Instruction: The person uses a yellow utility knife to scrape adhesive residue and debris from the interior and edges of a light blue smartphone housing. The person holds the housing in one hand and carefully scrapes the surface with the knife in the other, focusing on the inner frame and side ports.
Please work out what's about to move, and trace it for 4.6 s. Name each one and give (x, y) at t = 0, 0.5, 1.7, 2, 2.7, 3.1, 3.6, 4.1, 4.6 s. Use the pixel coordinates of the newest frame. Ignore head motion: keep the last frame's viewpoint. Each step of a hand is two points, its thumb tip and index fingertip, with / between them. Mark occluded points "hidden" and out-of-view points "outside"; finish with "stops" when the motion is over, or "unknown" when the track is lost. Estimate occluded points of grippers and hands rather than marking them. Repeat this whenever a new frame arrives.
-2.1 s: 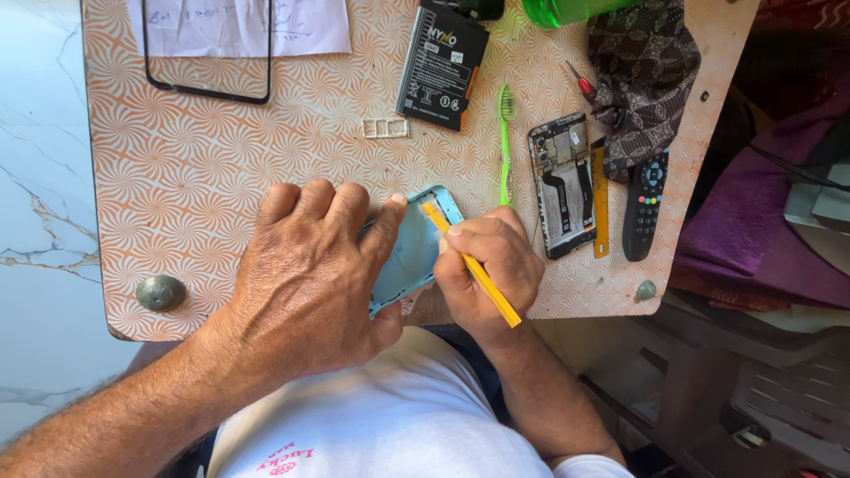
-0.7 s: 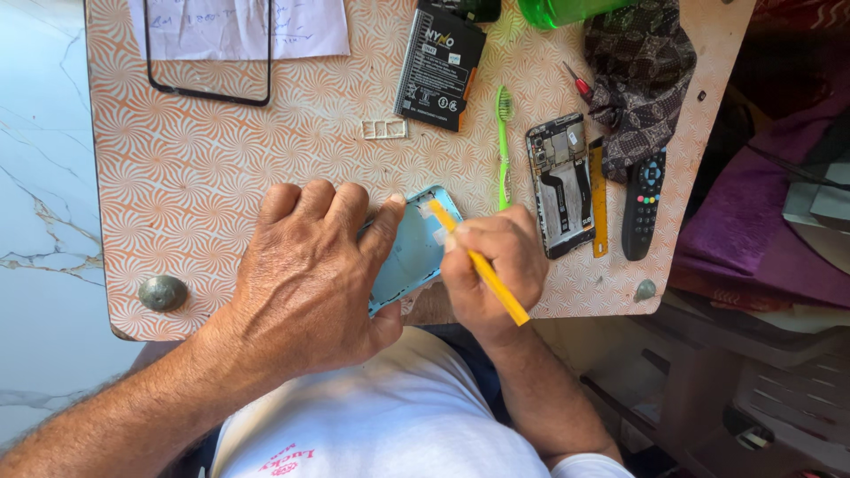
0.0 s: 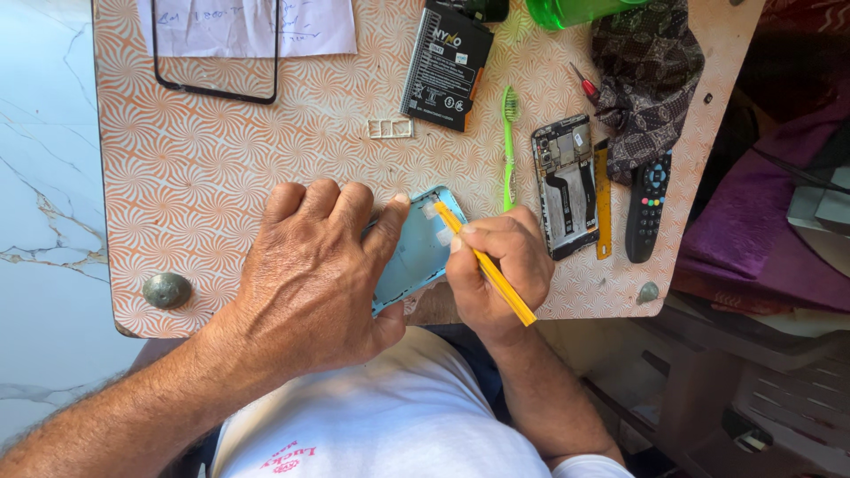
right hand: (460, 234)/(473, 232) (443, 242)/(456, 238) (457, 224)/(472, 222) (454, 227)/(467, 228) (461, 228)/(474, 226) (450, 238)/(468, 234) (451, 232)/(465, 231) (461, 233)/(476, 232) (466, 226)/(481, 224)

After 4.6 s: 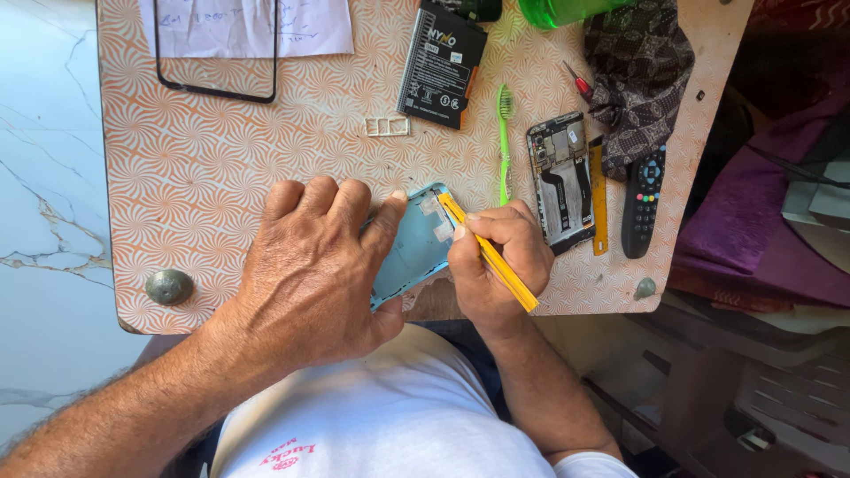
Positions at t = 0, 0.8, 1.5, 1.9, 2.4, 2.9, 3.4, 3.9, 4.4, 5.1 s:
light blue smartphone housing: (402, 255) (401, 255) (401, 253) (401, 253) (400, 254) (401, 250) (404, 238) (387, 252) (184, 199) (107, 171)
yellow utility knife: (487, 252) (485, 250) (491, 245) (492, 241) (489, 247) (486, 260) (578, 262) (575, 280) (440, 245) (492, 303)
left hand: (388, 308)/(391, 192) (389, 309)/(389, 191) (389, 309)/(391, 189) (389, 309)/(389, 191) (389, 310)/(389, 191) (389, 305)/(388, 189) (375, 266)/(382, 226) (361, 266)/(372, 251) (78, 283)/(108, 245) outside
right hand: (463, 222)/(477, 221) (460, 222)/(476, 222) (467, 221)/(479, 216) (468, 222)/(480, 217) (463, 221)/(476, 219) (462, 236)/(478, 232) (569, 268)/(580, 224) (550, 271)/(565, 241) (406, 263)/(418, 215) (455, 297)/(474, 278)

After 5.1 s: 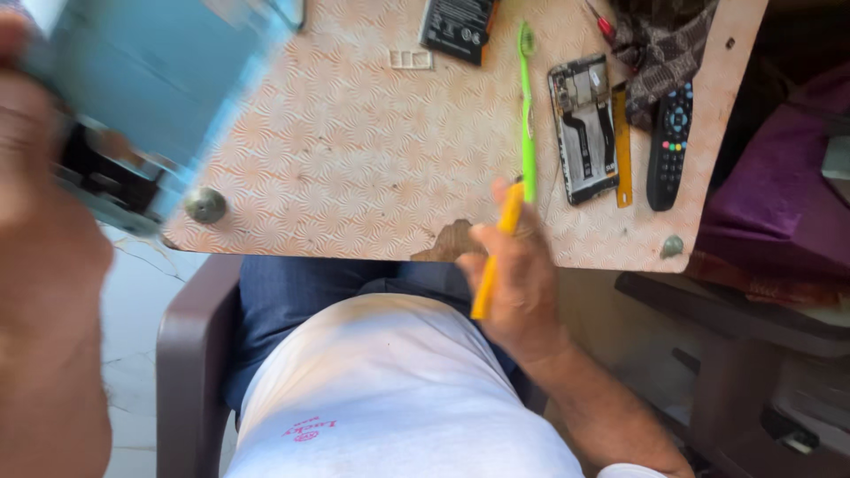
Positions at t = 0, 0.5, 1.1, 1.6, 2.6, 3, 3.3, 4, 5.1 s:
light blue smartphone housing: (159, 86) (87, 61) outside (364, 164) (376, 150) (359, 158) (354, 162) (380, 157) (381, 154)
yellow utility knife: (498, 248) (368, 242) (330, 163) (578, 206) (481, 116) (481, 116) (481, 116) (481, 116) (473, 171)
left hand: (59, 108)/(72, 78) outside/(2, 61) outside (295, 149)/(308, 147) (355, 208)/(325, 122) (355, 214)/(323, 129) (355, 222)/(326, 134) (361, 212)/(329, 131) (362, 220)/(321, 120)
right hand: (464, 251)/(481, 226) (345, 269)/(360, 215) (308, 213)/(289, 172) (557, 234)/(543, 202) (488, 161)/(475, 138) (365, 133)/(375, 126) (380, 130)/(388, 128) (385, 198)/(410, 145) (467, 183)/(478, 143)

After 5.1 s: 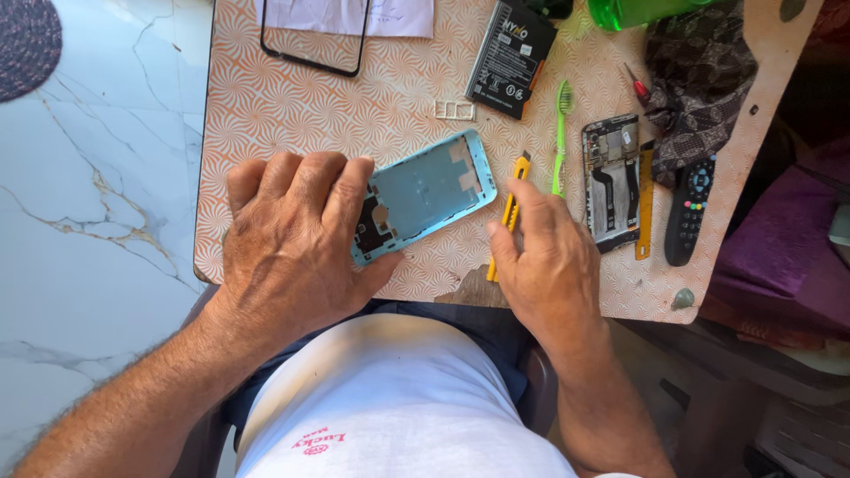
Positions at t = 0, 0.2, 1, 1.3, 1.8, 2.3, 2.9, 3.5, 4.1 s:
yellow utility knife: (510, 215) (522, 237) (451, 249) (450, 248) (455, 248) (477, 254) (501, 261) (518, 230) (470, 217)
right hand: (500, 223)/(517, 184) (528, 245)/(519, 219) (429, 238)/(440, 228) (428, 239)/(439, 228) (432, 240)/(443, 230) (455, 241)/(467, 230) (474, 236)/(489, 225) (497, 218)/(515, 205) (455, 215)/(471, 204)

